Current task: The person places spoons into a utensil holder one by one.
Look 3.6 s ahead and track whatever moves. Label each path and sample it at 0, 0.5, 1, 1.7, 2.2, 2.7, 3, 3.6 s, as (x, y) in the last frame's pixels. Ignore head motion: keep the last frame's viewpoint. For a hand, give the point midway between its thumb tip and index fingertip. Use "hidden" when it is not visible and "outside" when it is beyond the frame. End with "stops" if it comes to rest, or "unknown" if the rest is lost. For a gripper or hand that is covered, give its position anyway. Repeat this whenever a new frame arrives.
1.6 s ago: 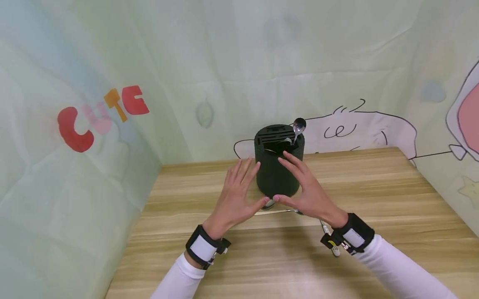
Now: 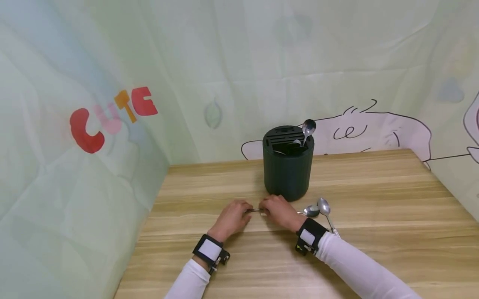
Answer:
small all-metal spoon: (255, 210) (256, 221) (259, 223) (284, 217) (307, 220) (311, 202) (304, 193) (278, 153)
left hand: (243, 211) (242, 216) (245, 214) (260, 212) (273, 211) (278, 193) (279, 181) (271, 149)
right hand: (253, 209) (253, 212) (252, 198) (269, 201) (276, 200) (278, 182) (279, 171) (270, 137)

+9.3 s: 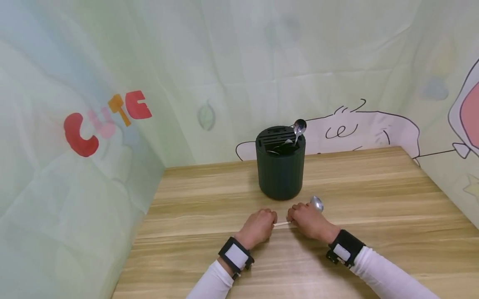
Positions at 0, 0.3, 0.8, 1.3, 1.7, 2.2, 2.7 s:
spoon with plain cream handle: (282, 223) (283, 225) (283, 227) (283, 218) (285, 209) (288, 211) (290, 197)
left hand: (263, 222) (263, 223) (265, 227) (263, 220) (266, 216) (273, 216) (280, 198)
right hand: (282, 219) (283, 222) (284, 223) (278, 194) (299, 186) (280, 201) (282, 186)

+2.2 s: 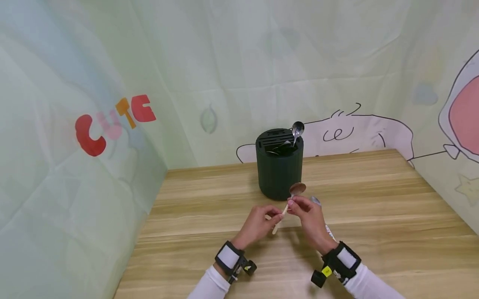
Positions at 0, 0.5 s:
spoon with plain cream handle: (287, 208) (289, 194)
left hand: (273, 215) (279, 197)
right hand: (279, 200) (281, 185)

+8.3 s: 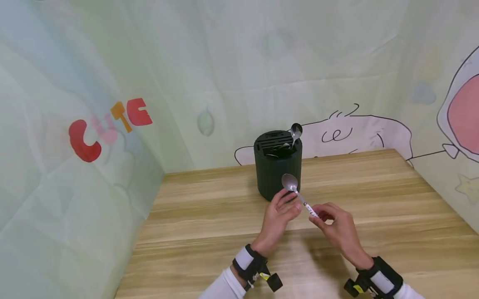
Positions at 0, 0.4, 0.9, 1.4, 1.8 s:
spoon with patterned white handle: (302, 200) (296, 206) (291, 205) (293, 192) (290, 162)
left hand: (284, 195) (287, 203) (283, 201) (284, 190) (280, 160)
right hand: (301, 213) (293, 217) (287, 202) (284, 185) (281, 156)

